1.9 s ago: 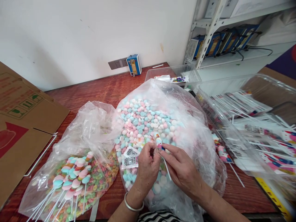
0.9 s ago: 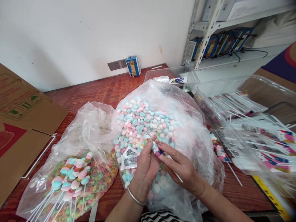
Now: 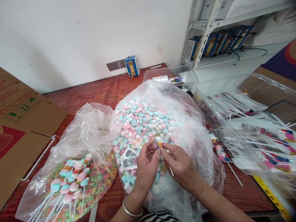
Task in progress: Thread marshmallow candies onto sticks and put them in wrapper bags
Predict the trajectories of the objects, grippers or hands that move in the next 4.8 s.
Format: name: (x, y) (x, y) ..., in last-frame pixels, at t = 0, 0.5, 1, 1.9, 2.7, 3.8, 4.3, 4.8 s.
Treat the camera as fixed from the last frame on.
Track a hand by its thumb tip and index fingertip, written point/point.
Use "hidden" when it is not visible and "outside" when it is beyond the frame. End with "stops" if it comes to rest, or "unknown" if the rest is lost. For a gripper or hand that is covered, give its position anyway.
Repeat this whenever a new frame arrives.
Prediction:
marshmallow skewer in printed wrapper: (158, 141) (156, 138) (154, 141) (157, 142) (144, 141) (156, 137) (152, 139) (152, 137)
left hand: (159, 149)/(154, 141) (158, 148)/(159, 147) (159, 147)/(157, 144) (152, 147)/(154, 146) (152, 136)/(149, 129) (165, 151)/(170, 153) (164, 154)/(174, 154) (165, 156)/(171, 149)
right hand: (166, 156)/(158, 149) (162, 153)/(155, 144) (164, 152)/(156, 145) (165, 153)/(157, 149) (162, 171)/(162, 180) (169, 169)/(163, 163) (169, 166)/(161, 159) (168, 161)/(163, 169)

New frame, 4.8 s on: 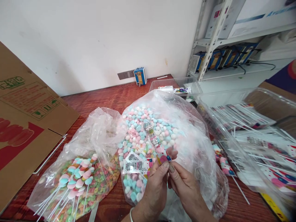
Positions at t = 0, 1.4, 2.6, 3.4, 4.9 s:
marshmallow skewer in printed wrapper: (155, 141) (156, 142) (164, 161) (201, 189) (195, 172)
left hand: (166, 160)/(172, 154) (161, 150)/(166, 153) (172, 178)/(170, 175) (182, 184)/(189, 187) (180, 184)/(181, 180)
right hand: (168, 165)/(163, 173) (169, 168)/(166, 170) (230, 220)/outside (262, 219)/(255, 218) (185, 188)/(185, 188)

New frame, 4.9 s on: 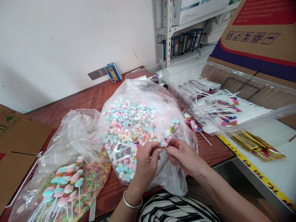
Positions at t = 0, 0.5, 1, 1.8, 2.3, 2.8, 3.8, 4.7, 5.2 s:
marshmallow skewer in printed wrapper: (169, 134) (160, 129) (154, 164) (148, 150) (86, 216) hidden hidden hidden hidden
gold twist tie: (162, 147) (158, 145) (156, 149) (151, 147) hidden hidden hidden hidden hidden
clear printed wrapper bag: (126, 152) (126, 152) (126, 152) (126, 152) (126, 152) (128, 151) (130, 147) (132, 143) (134, 143)
left hand: (160, 148)/(161, 145) (154, 144)/(157, 145) (150, 151)/(157, 155) (144, 171)/(152, 152) (108, 208)/(111, 207) unknown
right hand: (163, 148)/(164, 149) (157, 146)/(157, 144) (159, 147)/(161, 150) (153, 151)/(154, 149) (125, 171)/(126, 175) (137, 143)/(135, 145) (138, 138)/(137, 139) (141, 142)/(141, 141) (146, 138)/(154, 149)

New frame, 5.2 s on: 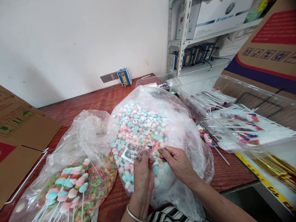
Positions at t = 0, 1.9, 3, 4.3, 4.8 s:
clear printed wrapper bag: (145, 152) outside (122, 159) (136, 155) (138, 149)
pastel marshmallow skewer: hidden hidden (156, 157) (166, 166) (161, 165)
left hand: (147, 150)/(147, 152) outside (119, 157)/(118, 158) (136, 152)/(134, 152) (139, 143)/(141, 146)
right hand: (160, 149)/(167, 161) outside (187, 174)/(178, 171) (195, 181)/(188, 182) (179, 179)/(176, 189)

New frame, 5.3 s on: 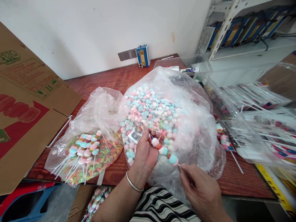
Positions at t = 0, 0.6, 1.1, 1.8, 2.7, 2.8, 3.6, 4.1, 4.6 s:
clear printed wrapper bag: (143, 131) (143, 128) (146, 130) (148, 131) (151, 126) (152, 125) (154, 123) (155, 118) (157, 119)
pastel marshmallow skewer: (164, 151) (172, 148) (168, 147) (167, 147) (166, 140) (166, 140) (163, 135) (162, 133) (165, 132)
left hand: (146, 126)/(150, 131) (147, 124)/(151, 126) (151, 127)/(156, 128) (153, 129)/(157, 126) (155, 121)/(157, 119) (154, 119)/(158, 119) (153, 119)/(160, 121) (156, 116)/(162, 121) (158, 115)/(167, 124)
right hand: (181, 171)/(178, 171) (186, 166)/(184, 173) (184, 162)/(182, 171) (182, 164)/(179, 165) (178, 156)/(175, 155) (176, 156)/(173, 154) (173, 153)/(169, 150) (177, 156)/(171, 149) (179, 149)/(168, 156)

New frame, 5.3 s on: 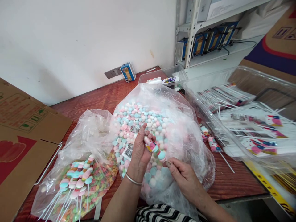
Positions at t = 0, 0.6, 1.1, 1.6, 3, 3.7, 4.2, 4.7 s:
clear printed wrapper bag: (142, 137) (145, 137) (153, 135) (149, 137) (157, 136) (157, 139) (160, 131) (167, 130)
pastel marshmallow skewer: (152, 147) (152, 144) (157, 141) (153, 143) (158, 137) (159, 141) (160, 131) (167, 130)
left hand: (144, 127)/(146, 126) (149, 130)/(150, 131) (153, 133)/(160, 135) (146, 128)/(153, 129) (168, 137)/(168, 134) (161, 133)/(163, 130) (170, 143)/(167, 135) (173, 145)/(175, 142)
right hand: (168, 163)/(166, 173) (169, 162)/(167, 159) (168, 158)/(165, 166) (171, 162)/(168, 167) (171, 153)/(170, 160) (172, 153)/(169, 160) (172, 152)/(170, 159) (177, 149)/(174, 144)

